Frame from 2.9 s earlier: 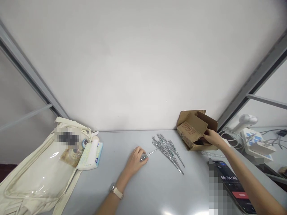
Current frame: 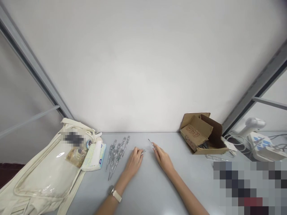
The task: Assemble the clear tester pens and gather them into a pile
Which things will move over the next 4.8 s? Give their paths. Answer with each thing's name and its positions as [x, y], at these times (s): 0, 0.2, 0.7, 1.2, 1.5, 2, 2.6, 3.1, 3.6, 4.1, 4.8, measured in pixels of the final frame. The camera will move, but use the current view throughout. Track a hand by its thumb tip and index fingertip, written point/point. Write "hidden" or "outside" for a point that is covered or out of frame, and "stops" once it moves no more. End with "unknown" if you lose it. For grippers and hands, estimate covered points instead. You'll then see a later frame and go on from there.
clear tester pen: [155, 148] [156, 152] [156, 150] [155, 152] [154, 154] [153, 155] [153, 156] [153, 156] [153, 157] [152, 158] [149, 153]
clear tester pen: [139, 153] [138, 152] [136, 155] [136, 156] [133, 156] [133, 157] [132, 158] [132, 160] [131, 160] [131, 161] [129, 158]
left hand: [142, 154]/[145, 151] [141, 153]/[144, 150] [140, 155]/[142, 156] [139, 157]/[142, 156] [138, 157]/[142, 156] [138, 157]/[141, 157] [137, 159]/[140, 160] [139, 159]/[140, 160] [140, 159]/[139, 160] [140, 160]/[138, 163] [137, 155]/[135, 157]
right hand: [155, 149]/[152, 144] [157, 148]/[155, 154] [156, 147]/[157, 154] [156, 148]/[156, 156] [156, 149]/[156, 157] [156, 149]/[156, 156] [154, 151]/[155, 158] [151, 151]/[155, 158] [152, 150]/[155, 157] [151, 152]/[154, 158] [148, 152]/[150, 153]

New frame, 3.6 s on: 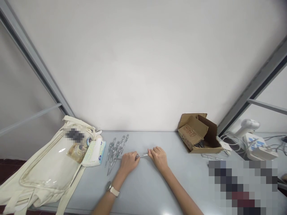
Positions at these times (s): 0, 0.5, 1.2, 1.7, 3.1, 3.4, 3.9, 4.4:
clear tester pen: [150, 155] [149, 155] [147, 151] [147, 151] [149, 150] [151, 148] [151, 153] [154, 149]
clear tester pen: [129, 158] [129, 158] [127, 156] [127, 155] [128, 155] [127, 155] [137, 153] [140, 150]
left hand: [137, 156]/[137, 158] [137, 158]/[135, 160] [135, 153]/[133, 155] [134, 153]/[133, 155] [136, 151]/[134, 156] [135, 152]/[133, 156] [148, 155]/[147, 154] [151, 151]/[149, 152]
right hand: [149, 149]/[152, 155] [149, 150]/[152, 156] [146, 150]/[147, 151] [146, 151]/[145, 151] [150, 150]/[146, 151] [151, 149]/[148, 148] [147, 149]/[149, 155] [150, 146]/[153, 152]

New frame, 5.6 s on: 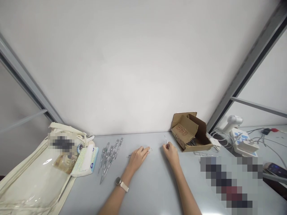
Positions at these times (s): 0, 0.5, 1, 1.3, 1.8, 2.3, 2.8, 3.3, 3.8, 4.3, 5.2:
clear tester pen: [168, 145] [169, 149] [166, 147] [165, 149] [165, 148] [171, 147] [162, 150] [174, 147] [169, 147] [173, 147] [172, 147]
clear tester pen: [139, 152] [140, 153] [139, 153] [139, 153] [139, 153] [139, 153] [139, 153] [139, 153] [139, 153] [142, 151] [146, 144]
left hand: [148, 153]/[150, 148] [147, 152]/[150, 148] [147, 152]/[149, 148] [147, 152]/[149, 148] [147, 152]/[149, 149] [147, 153]/[150, 149] [147, 153]/[150, 149] [147, 153]/[150, 149] [147, 153]/[149, 148] [148, 151]/[150, 149] [150, 147]/[155, 145]
right hand: [164, 145]/[167, 148] [166, 148]/[167, 152] [164, 146]/[163, 148] [163, 148]/[162, 150] [164, 148]/[161, 148] [167, 145]/[166, 145] [160, 148]/[158, 150] [171, 145]/[170, 144] [168, 146]/[167, 146] [172, 147]/[171, 145] [172, 147]/[170, 146]

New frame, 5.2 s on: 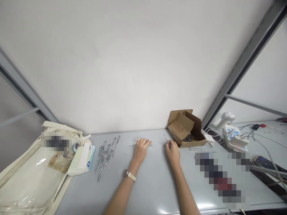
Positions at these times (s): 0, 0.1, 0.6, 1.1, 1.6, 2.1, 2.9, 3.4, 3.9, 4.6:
clear tester pen: [169, 144] [171, 144] [167, 144] [166, 144] [162, 144] [168, 143] [171, 144] [168, 144] [168, 144] [172, 143]
clear tester pen: [143, 142] [144, 142] [147, 143] [144, 142] [143, 142] [143, 142] [148, 144] [155, 144] [160, 144] [165, 141]
left hand: [147, 145]/[153, 142] [148, 145]/[154, 143] [148, 146]/[155, 144] [146, 145]/[153, 140] [145, 143]/[150, 139] [145, 143]/[150, 139] [151, 144]/[150, 140] [156, 146]/[156, 142] [160, 145]/[159, 141] [167, 143]/[165, 139]
right hand: [168, 144]/[167, 142] [169, 144]/[168, 142] [167, 144]/[165, 143] [164, 144]/[163, 144] [160, 145]/[161, 146] [166, 142]/[167, 141] [170, 143]/[170, 143] [167, 143]/[166, 144] [166, 143]/[165, 144] [170, 142]/[169, 142]

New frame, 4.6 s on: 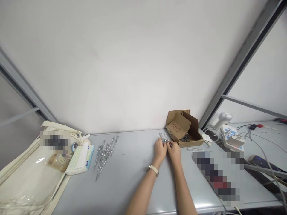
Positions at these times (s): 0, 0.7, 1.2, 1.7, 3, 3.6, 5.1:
clear tester pen: [170, 143] [155, 145] [145, 147] [144, 143] [139, 147] [141, 149] [141, 151]
clear tester pen: hidden [116, 142] [120, 145] [128, 148] [123, 146] [122, 148] [121, 151]
left hand: [164, 142]/[163, 138] [119, 144]/[121, 141] [120, 145]/[122, 140] [127, 150]/[131, 148] [124, 146]/[128, 145] [125, 148]/[128, 149] [128, 149]/[129, 152]
right hand: [168, 142]/[167, 141] [153, 143]/[152, 144] [144, 148]/[142, 144] [144, 143]/[143, 145] [141, 148]/[138, 146] [140, 148]/[137, 150] [141, 150]/[139, 153]

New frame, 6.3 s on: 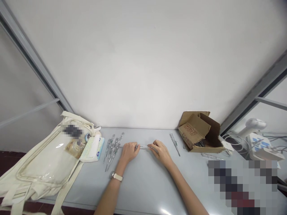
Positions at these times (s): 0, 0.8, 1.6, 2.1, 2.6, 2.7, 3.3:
right hand: [151, 148]/[148, 146] [150, 148]/[147, 146] [148, 150]/[144, 152] [148, 150]/[146, 149] stops

